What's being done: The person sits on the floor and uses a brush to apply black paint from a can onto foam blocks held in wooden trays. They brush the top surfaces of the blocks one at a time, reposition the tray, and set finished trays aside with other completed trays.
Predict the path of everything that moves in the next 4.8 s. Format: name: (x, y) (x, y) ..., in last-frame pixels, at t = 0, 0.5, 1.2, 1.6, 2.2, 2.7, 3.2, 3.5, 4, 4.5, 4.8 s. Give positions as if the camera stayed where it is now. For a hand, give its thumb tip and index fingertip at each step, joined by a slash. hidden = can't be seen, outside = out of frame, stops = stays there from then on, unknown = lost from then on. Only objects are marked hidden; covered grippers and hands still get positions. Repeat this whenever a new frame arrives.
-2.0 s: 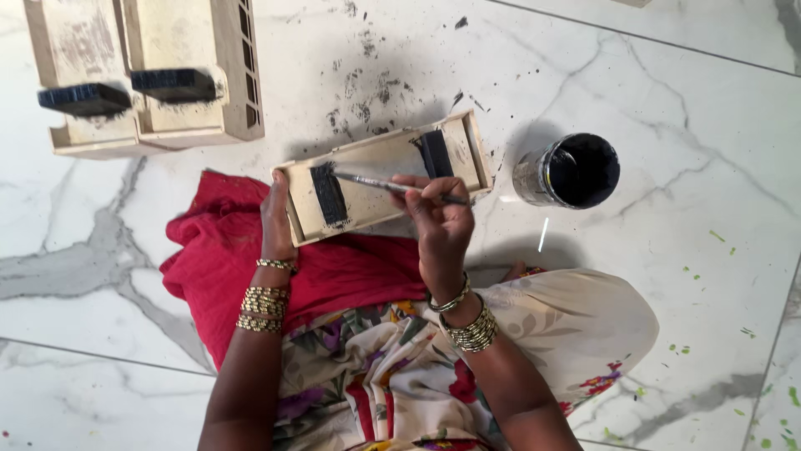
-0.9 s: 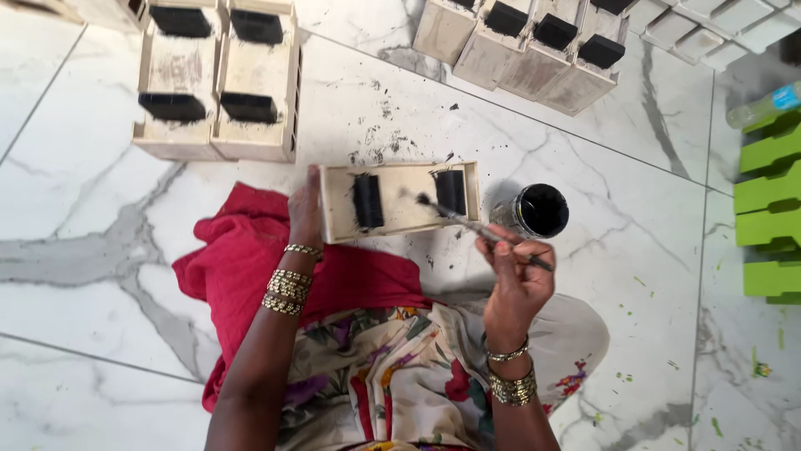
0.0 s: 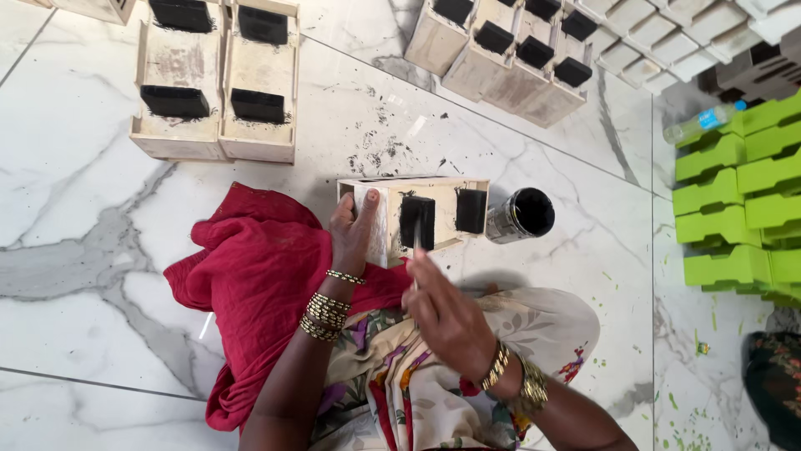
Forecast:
paintbrush: (417, 248) (411, 271) (407, 264) (400, 264) (394, 257) (409, 253) (404, 265) (452, 206) (448, 211) (441, 202) (435, 225)
wooden tray with two black blocks: (417, 218) (417, 216) (414, 215) (412, 214) (410, 213) (412, 213) (406, 206) (404, 205) (400, 210) (396, 209) (391, 210)
left hand: (372, 193)/(364, 217) (369, 194)/(368, 212) (357, 194)/(364, 203) (354, 192)/(359, 206) (343, 189)/(356, 198) (344, 187)/(356, 200) (325, 186)/(341, 187) (321, 186)/(332, 187) (314, 190)/(333, 189) (323, 202)/(329, 199) (316, 205)/(324, 203)
right hand: (411, 296)/(422, 303) (410, 324)/(418, 322) (403, 311)/(408, 310) (406, 312)/(405, 309) (399, 310)/(401, 308) (413, 293)/(410, 295) (434, 305)/(431, 308) (467, 213)/(475, 217) (462, 220)/(468, 224) (453, 207)/(461, 208) (444, 225)/(453, 224)

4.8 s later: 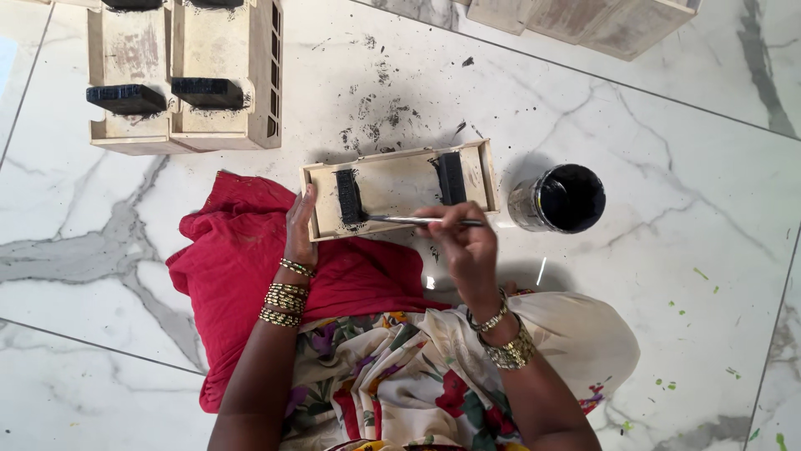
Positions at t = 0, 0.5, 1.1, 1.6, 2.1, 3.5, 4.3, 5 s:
paintbrush: (422, 220) (424, 212) (417, 193) (414, 185) (404, 191) (382, 185) (335, 222) (344, 235)
wooden tray with two black blocks: (398, 189) (396, 191) (396, 189) (396, 190) (394, 189) (410, 183) (411, 187) (418, 186)
left hand: (304, 191)/(323, 183) (305, 190)/(320, 185) (308, 192)/(321, 186) (309, 198)/(315, 183) (311, 202)/(311, 179) (309, 170)/(345, 163) (324, 165)/(365, 157) (323, 167)/(369, 164)
right hand: (435, 220)/(445, 220) (439, 218)/(449, 219) (433, 197)/(442, 198) (425, 190)/(436, 192) (412, 192)/(421, 194) (397, 189)/(398, 195) (341, 258)/(326, 259) (350, 276)/(337, 268)

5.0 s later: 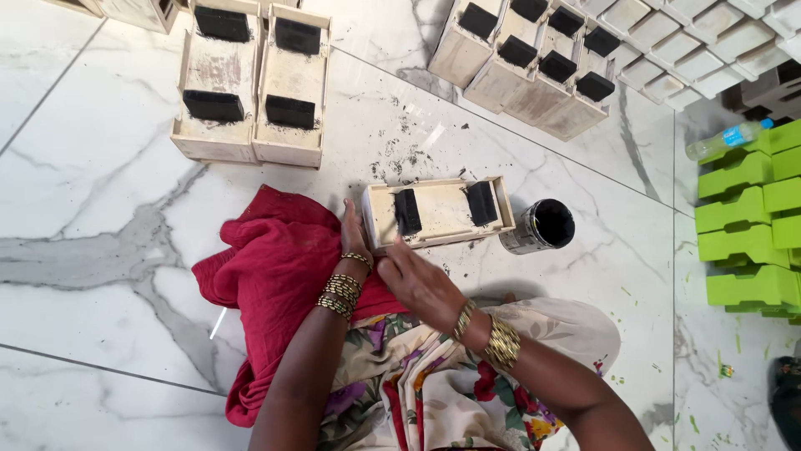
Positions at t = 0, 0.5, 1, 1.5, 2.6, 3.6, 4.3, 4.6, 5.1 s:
paintbrush: (397, 238) (465, 264) (526, 220) (496, 202) (558, 203) (541, 197) (563, 221) stops
wooden tray with two black blocks: (438, 210) (439, 211) (410, 174) (344, 102) (313, 99) stops
wooden tray with two black blocks: (468, 38) (468, 38) (468, 38) (468, 38) (468, 38) (444, 128) (440, 179) (438, 186) (435, 191)
left hand: (344, 194)/(378, 197) (364, 191)/(372, 194) (363, 200)/(345, 193) (339, 150)/(314, 168) (431, 95)/(398, 72) (412, 196)/(397, 177) (398, 241)/(346, 180) (396, 247)/(344, 186) (390, 248)/(343, 185)
right hand: (398, 275)/(390, 266) (488, 296)/(481, 291) (538, 237)/(539, 243) (506, 210)/(509, 214) (574, 220)/(581, 224) (555, 214)/(564, 217) (569, 221)/(578, 220) (558, 216)/(562, 215) (562, 219)/(570, 219)

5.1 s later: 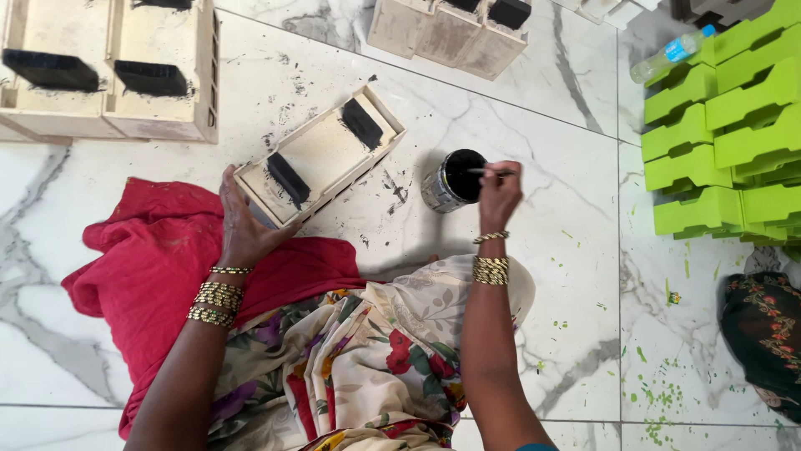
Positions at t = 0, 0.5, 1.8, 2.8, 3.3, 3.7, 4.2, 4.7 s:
paintbrush: (488, 172) (493, 174) (507, 179) (350, 189) (341, 180) (331, 163) (329, 201) (292, 228)
wooden tray with two black blocks: (320, 159) (326, 168) stops
left hand: (299, 226)/(227, 165) (303, 233)/(232, 161) (249, 173)/(245, 173) (279, 169)/(275, 168) (277, 170)/(275, 170) (276, 171)/(272, 172) (263, 168)/(278, 167) (258, 169)/(282, 175)
right hand: (488, 168)/(495, 167) (500, 170)/(508, 170) (524, 191)/(532, 191) (360, 183)/(369, 175) (345, 178)/(352, 173) (342, 162)/(349, 156) (337, 202)/(337, 196) (306, 262)/(280, 257)

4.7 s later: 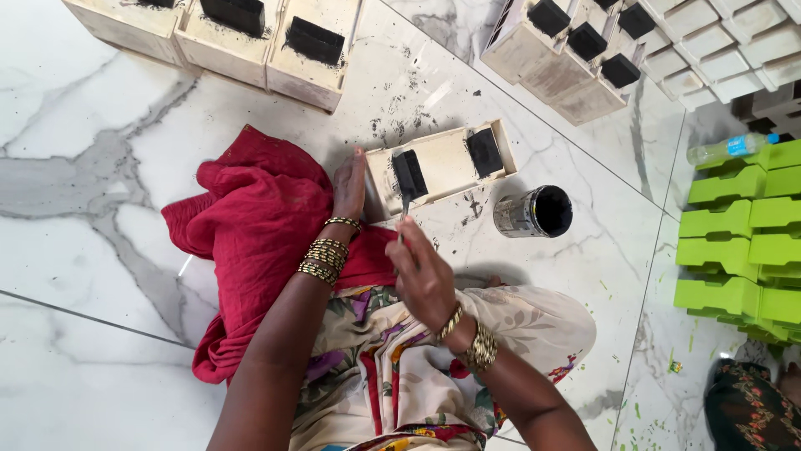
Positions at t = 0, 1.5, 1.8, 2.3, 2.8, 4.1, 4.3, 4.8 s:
paintbrush: (404, 219) (414, 197) (487, 183) (451, 180) (446, 189) (563, 219) (560, 217) (552, 215)
wooden tray with two black blocks: (437, 169) (432, 167) (424, 168) (405, 169) (406, 173) (403, 169) stops
left hand: (357, 149)/(369, 160) (369, 160)/(356, 154) (361, 163)/(342, 137) (343, 161)/(324, 138) (345, 151)/(325, 126) (344, 146)/(326, 123) (342, 148)/(322, 127) (337, 149)/(318, 127)
right hand: (404, 253)/(390, 244) (427, 232)/(418, 222) (504, 192)/(512, 191) (462, 187)/(468, 187) (453, 193)/(459, 192) (567, 221)/(574, 221) (561, 216)/(563, 216) (556, 215)/(561, 214)

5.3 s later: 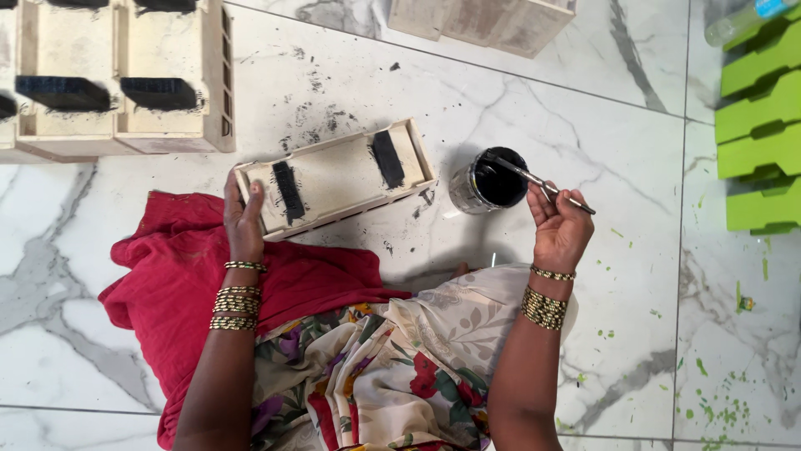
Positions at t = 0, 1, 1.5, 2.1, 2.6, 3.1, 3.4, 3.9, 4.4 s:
paintbrush: (541, 183) (360, 189) (355, 184) (356, 193) (367, 203) (350, 177) (356, 189) (528, 192) (523, 176)
wooden tray with two black blocks: (334, 178) (339, 183) (335, 183) (336, 187) (336, 186) (335, 184) (338, 182) (351, 173) (316, 160)
left hand: (255, 184)/(238, 167) (252, 191)/(238, 172) (248, 194)/(234, 174) (248, 197)/(234, 176) (249, 194)/(234, 175) (246, 193)/(234, 173) (254, 192)/(237, 175) (265, 164)/(265, 160) (300, 215)/(230, 196)
right hand: (566, 192)/(571, 189) (375, 194)/(385, 187) (373, 187)/(381, 182) (368, 187)/(375, 182) (381, 202)/(387, 199) (364, 175)/(369, 171) (372, 193)/(380, 188) (547, 197)/(561, 194) (524, 176)/(529, 175)

